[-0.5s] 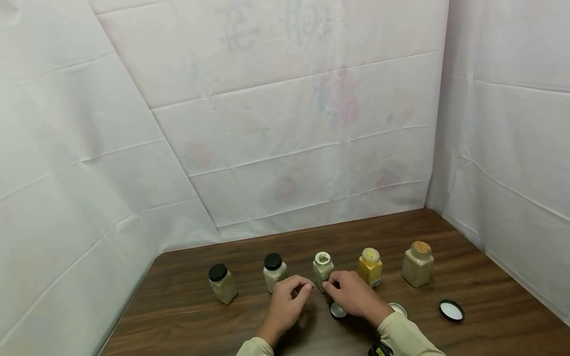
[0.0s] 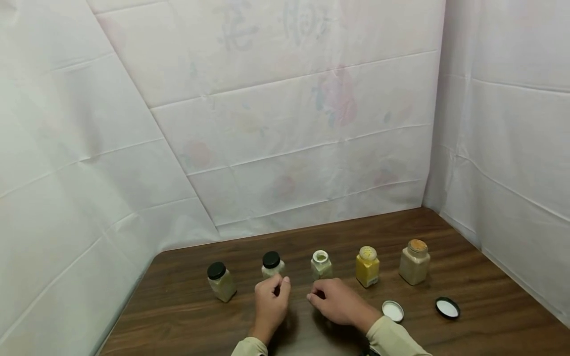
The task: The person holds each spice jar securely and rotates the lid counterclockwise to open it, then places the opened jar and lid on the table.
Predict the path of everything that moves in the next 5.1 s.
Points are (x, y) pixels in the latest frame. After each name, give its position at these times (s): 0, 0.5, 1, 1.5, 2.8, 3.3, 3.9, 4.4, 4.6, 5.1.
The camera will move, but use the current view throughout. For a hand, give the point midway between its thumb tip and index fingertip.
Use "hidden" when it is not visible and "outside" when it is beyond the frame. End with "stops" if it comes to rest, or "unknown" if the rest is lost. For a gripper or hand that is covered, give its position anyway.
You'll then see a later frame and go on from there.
left hand: (278, 289) (257, 283) (245, 276) (244, 273) (256, 260) (261, 257) stops
right hand: (303, 301) (290, 309) (277, 302) (273, 295) (275, 278) stops

